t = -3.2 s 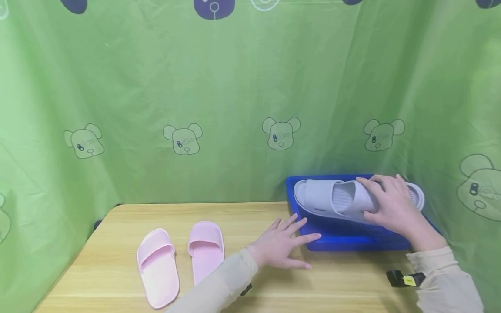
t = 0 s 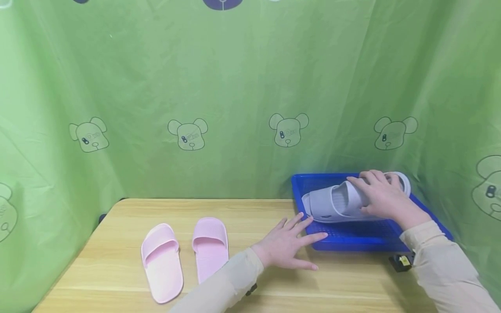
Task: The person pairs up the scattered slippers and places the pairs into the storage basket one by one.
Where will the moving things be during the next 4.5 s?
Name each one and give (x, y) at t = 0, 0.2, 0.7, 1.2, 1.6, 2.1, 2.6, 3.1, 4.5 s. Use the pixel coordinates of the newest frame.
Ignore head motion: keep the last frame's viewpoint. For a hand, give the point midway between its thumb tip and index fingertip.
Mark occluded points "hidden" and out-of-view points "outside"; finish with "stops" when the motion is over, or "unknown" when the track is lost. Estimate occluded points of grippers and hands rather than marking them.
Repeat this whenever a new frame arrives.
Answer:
right hand: (364, 193) (365, 193) (358, 188) (356, 180) (353, 176) (351, 173) (351, 172) (354, 169) (355, 169)

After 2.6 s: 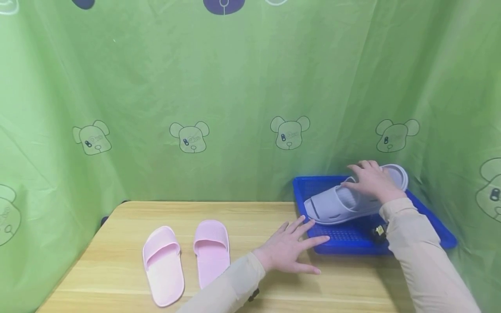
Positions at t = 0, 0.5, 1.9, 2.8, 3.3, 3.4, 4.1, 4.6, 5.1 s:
right hand: (353, 174) (355, 171) (357, 171) (360, 176) (361, 178) (361, 178) (368, 170) (372, 164) (371, 165)

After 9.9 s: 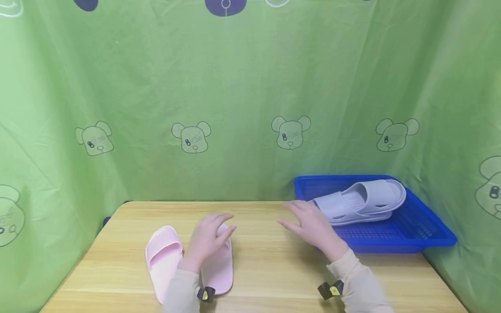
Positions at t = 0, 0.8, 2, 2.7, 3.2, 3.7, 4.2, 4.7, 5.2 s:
left hand: (247, 219) (220, 213) (185, 218) (178, 224) (178, 228) (181, 231) stops
right hand: (293, 211) (267, 222) (238, 228) (227, 231) (224, 230) unknown

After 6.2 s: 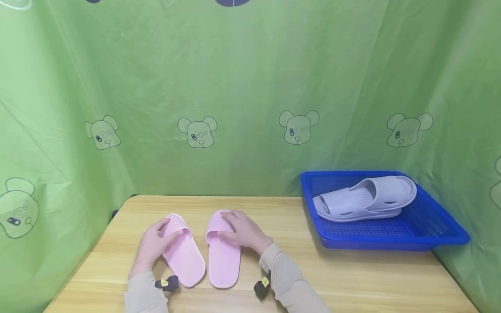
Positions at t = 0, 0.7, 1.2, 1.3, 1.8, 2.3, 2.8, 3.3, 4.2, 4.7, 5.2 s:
pink slipper: (182, 250) (185, 246) (186, 242) (187, 242) (186, 240) (185, 238) (185, 236) (187, 234) stops
pink slipper: (224, 248) (230, 240) (235, 231) (235, 229) (237, 224) (235, 221) (231, 219) (229, 218) (226, 219) stops
left hand: (188, 222) (187, 220) (187, 218) (186, 218) (185, 217) (185, 216) (184, 215) (186, 214) (186, 212) stops
right hand: (232, 221) (239, 213) (247, 206) (248, 205) (253, 200) (254, 198) (254, 197) (253, 196) (252, 199) stops

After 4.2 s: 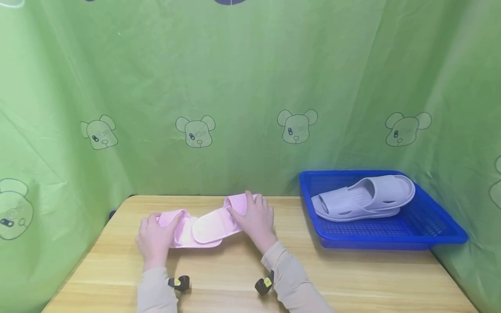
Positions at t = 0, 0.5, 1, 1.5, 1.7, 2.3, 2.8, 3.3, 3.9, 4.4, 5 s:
pink slipper: (225, 219) (225, 220) (223, 221) (217, 220) (216, 220) (212, 220) (209, 220) stops
right hand: (250, 199) (250, 200) (248, 201) (244, 202) (243, 202) (237, 204) (233, 210) (235, 216) stops

